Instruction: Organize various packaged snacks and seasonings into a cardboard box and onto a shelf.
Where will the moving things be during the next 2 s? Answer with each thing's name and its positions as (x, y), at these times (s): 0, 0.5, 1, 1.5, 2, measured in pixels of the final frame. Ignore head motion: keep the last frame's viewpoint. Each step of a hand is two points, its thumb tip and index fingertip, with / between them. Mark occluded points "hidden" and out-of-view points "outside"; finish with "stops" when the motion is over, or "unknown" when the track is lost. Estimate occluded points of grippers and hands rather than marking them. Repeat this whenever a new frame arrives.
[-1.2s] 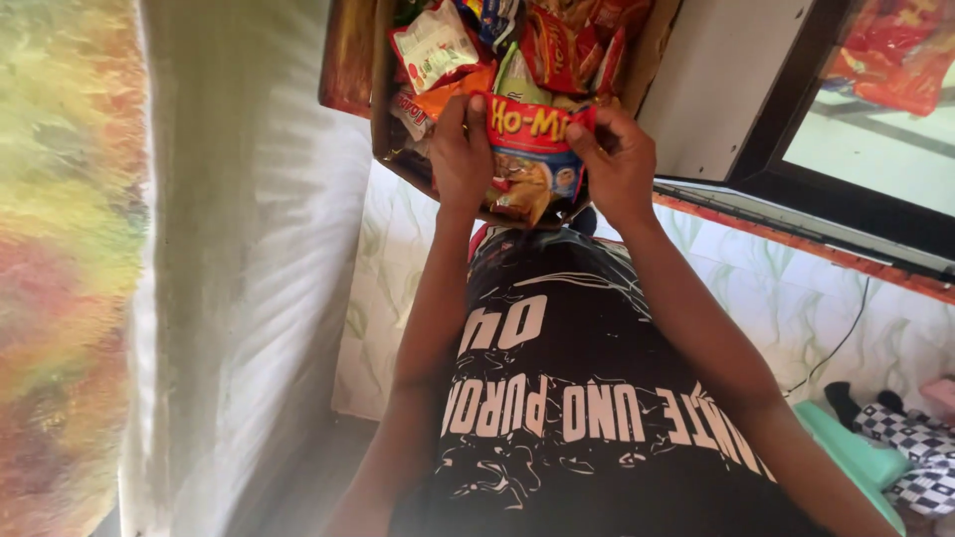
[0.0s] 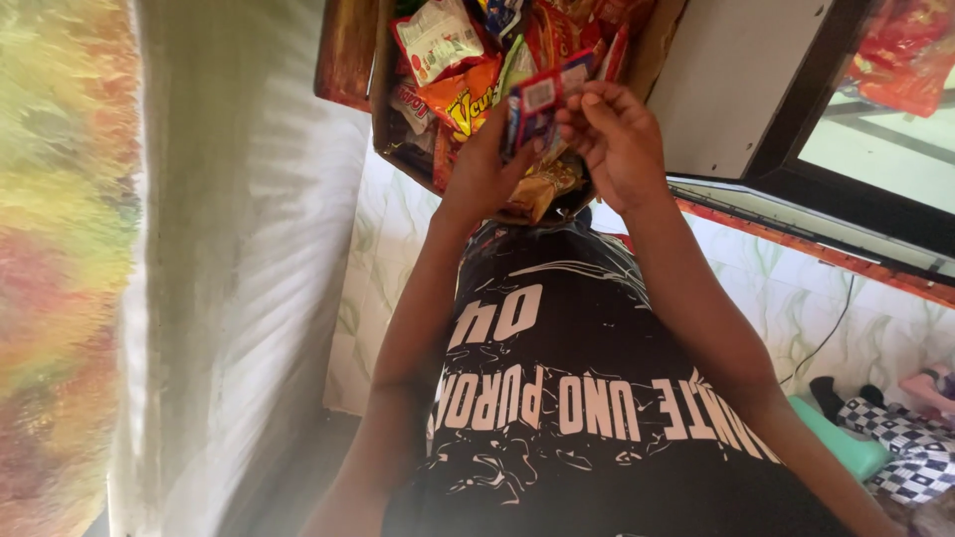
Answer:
red and blue Ho-Mi noodle packet: (549, 107) (536, 148) (522, 122) (523, 176) (565, 204)
left hand: (542, 151)/(526, 97) (523, 155)/(518, 119) (471, 123)/(483, 116) (466, 148)/(483, 157) (509, 154)/(530, 141)
right hand: (592, 99)/(586, 91) (576, 109)/(571, 107) (564, 139)/(575, 111) (571, 141)/(568, 154) (610, 228)/(619, 165)

